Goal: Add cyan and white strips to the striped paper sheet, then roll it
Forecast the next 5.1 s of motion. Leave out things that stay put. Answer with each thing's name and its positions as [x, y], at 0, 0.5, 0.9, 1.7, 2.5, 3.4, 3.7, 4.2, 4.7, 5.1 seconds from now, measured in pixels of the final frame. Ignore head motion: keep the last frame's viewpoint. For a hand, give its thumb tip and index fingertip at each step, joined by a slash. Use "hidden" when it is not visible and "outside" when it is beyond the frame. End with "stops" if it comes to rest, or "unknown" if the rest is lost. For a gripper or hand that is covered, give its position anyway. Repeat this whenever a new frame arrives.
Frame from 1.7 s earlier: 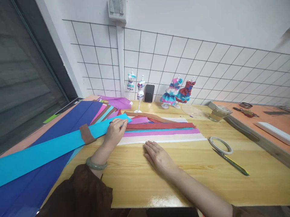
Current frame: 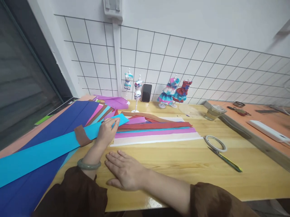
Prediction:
white tape backing strip: [154, 142] [154, 142] [154, 142] [154, 142] [154, 142] [154, 142] [154, 142] [154, 142] [160, 143] [161, 143]
left hand: [119, 121]/[122, 120] [128, 129]/[128, 125] [128, 129]/[128, 127] [125, 129]/[124, 125] [125, 130]/[125, 131] [115, 138]/[108, 142] [110, 147]/[109, 148] [109, 146]/[107, 147] [111, 146]/[108, 145] [113, 140]/[110, 143]
right hand: [108, 185]/[106, 162] [167, 156]/[163, 142] [192, 147]/[193, 138] [197, 146]/[195, 140] [193, 129]/[192, 122] [189, 132]/[188, 127] [159, 145]/[153, 140] [123, 147]/[118, 146] [114, 148]/[116, 148] [119, 143]/[120, 148]

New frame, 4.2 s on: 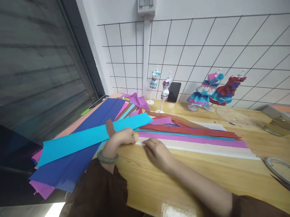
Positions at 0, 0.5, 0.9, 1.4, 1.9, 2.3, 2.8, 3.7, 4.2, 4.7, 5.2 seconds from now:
white tape backing strip: [189, 150] [189, 151] [190, 151] [191, 151] [189, 151] [185, 150] [187, 149] [188, 152] [187, 149] [235, 163] [229, 167]
left hand: [134, 143]/[132, 143] [136, 143]/[133, 142] [138, 138]/[135, 140] [140, 141]/[136, 141] [142, 141]/[137, 138] [143, 142]/[138, 136] [145, 139]/[138, 135] [148, 130]/[140, 134] [148, 131]/[141, 134] [148, 131]/[141, 134] [156, 132]/[150, 131]
right hand: [147, 147]/[142, 144] [138, 146]/[140, 146] [144, 142]/[143, 147] [157, 145]/[158, 152] [165, 145]/[166, 153] [177, 148]/[180, 157] [203, 153]/[205, 161] [234, 163]/[228, 155] [191, 152]/[185, 150] [258, 169]/[252, 170] [260, 177]/[256, 161]

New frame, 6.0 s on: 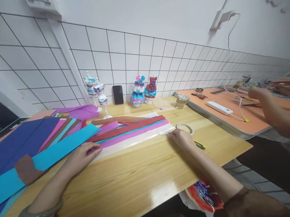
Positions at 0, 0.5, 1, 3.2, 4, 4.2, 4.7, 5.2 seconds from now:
white tape backing strip: [172, 132] [195, 133] [198, 134] hidden [182, 137] stops
left hand: [101, 150]/[101, 147] [101, 149]/[101, 147] [100, 149]/[101, 147] [78, 143]/[81, 142] [88, 147]/[89, 145] [90, 147]/[92, 146] [88, 143]/[91, 142] [87, 143]/[92, 137]
right hand: [170, 133]/[172, 138] [195, 129]/[197, 134] [171, 128]/[172, 125] unknown

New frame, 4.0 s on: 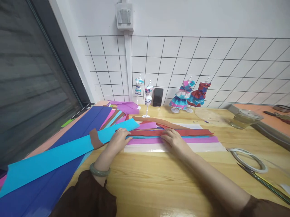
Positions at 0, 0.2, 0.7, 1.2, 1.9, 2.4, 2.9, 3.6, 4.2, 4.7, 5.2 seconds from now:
narrow cyan paper strip: [164, 137] [165, 137] [164, 135] [167, 136] [164, 138] [172, 147] [183, 155] [188, 156] [187, 157] [185, 158] [184, 158]
left hand: [132, 137]/[132, 135] [133, 137]/[133, 136] [134, 133]/[135, 134] [136, 134]/[140, 130] [136, 130]/[135, 132] [137, 131]/[135, 133] [147, 141]/[145, 144] [140, 138]/[139, 143] [132, 144]/[129, 148] [126, 150]/[123, 152] [124, 152]/[121, 154]
right hand: [164, 140]/[160, 138] [161, 144]/[158, 142] [159, 140]/[154, 137] [143, 131]/[146, 137] [156, 137]/[158, 143] [214, 158]/[217, 167] [227, 165]/[221, 162] [163, 144]/[168, 152] [162, 146]/[162, 149] [162, 150]/[160, 153] unknown

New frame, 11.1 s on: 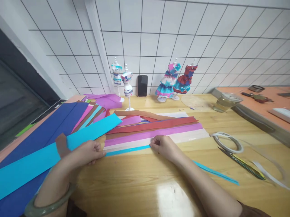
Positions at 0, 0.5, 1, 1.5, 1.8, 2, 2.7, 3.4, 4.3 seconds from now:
narrow cyan paper strip: [168, 151] [167, 151] [167, 148] [164, 140] [165, 136] [165, 137] [165, 143] stops
left hand: [107, 154]/[99, 156] [149, 144]/[153, 143] [150, 143]/[154, 143] [149, 143]/[153, 143] [149, 144]/[154, 142] [150, 143]/[155, 142] [153, 143]/[155, 146] [154, 144]/[154, 144] [155, 146]/[154, 144]
right hand: [153, 144]/[153, 148] [155, 145]/[152, 147] [154, 145]/[155, 148] [155, 137]/[157, 140] [162, 130]/[163, 134] [165, 131]/[165, 134] [181, 139]/[183, 142] [185, 139]/[185, 140] [185, 139]/[183, 139]

